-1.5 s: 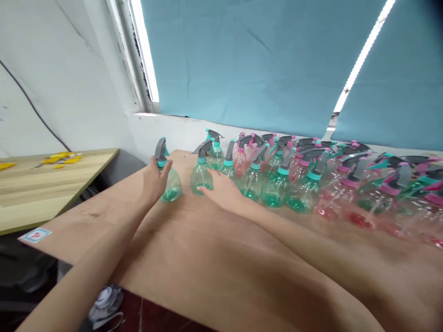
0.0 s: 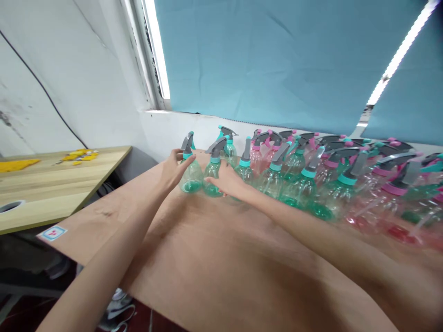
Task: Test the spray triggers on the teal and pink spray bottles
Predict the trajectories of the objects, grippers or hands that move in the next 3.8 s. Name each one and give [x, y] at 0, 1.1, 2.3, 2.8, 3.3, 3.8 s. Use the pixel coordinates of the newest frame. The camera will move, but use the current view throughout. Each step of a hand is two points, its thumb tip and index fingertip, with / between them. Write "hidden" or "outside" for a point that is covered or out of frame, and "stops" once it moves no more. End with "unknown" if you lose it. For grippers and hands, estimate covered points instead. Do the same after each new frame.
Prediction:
teal spray bottle: [215, 173] [340, 252] [380, 242] [378, 242] stops
left hand: [194, 157]/[187, 153] [393, 238]/[415, 224] [439, 228]/[433, 221] unknown
right hand: [205, 178]/[216, 164] [365, 303]/[340, 236] [377, 247]/[356, 231] stops

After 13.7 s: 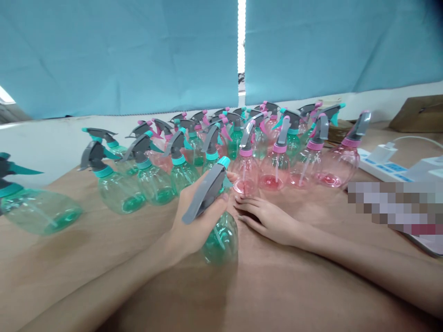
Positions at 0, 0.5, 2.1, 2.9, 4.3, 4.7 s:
teal spray bottle: [216, 226] [218, 224] hidden [217, 222] [223, 230] [138, 259]
right hand: [242, 218]/[234, 210] [242, 219]/[234, 210] [241, 219]/[233, 210] [242, 218]/[234, 210] [245, 219]/[236, 212] [231, 220]/[227, 217]

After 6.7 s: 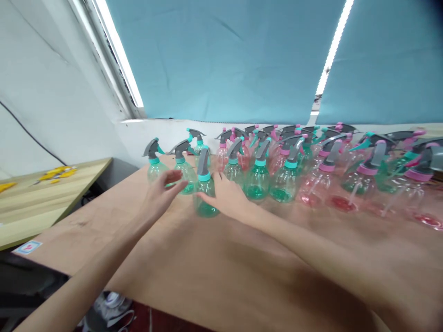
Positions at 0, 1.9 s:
teal spray bottle: [206, 189] [300, 215]
left hand: [192, 183]/[186, 175] [324, 192]/[336, 186]
right hand: [197, 193]/[211, 179] [320, 228]/[306, 215]

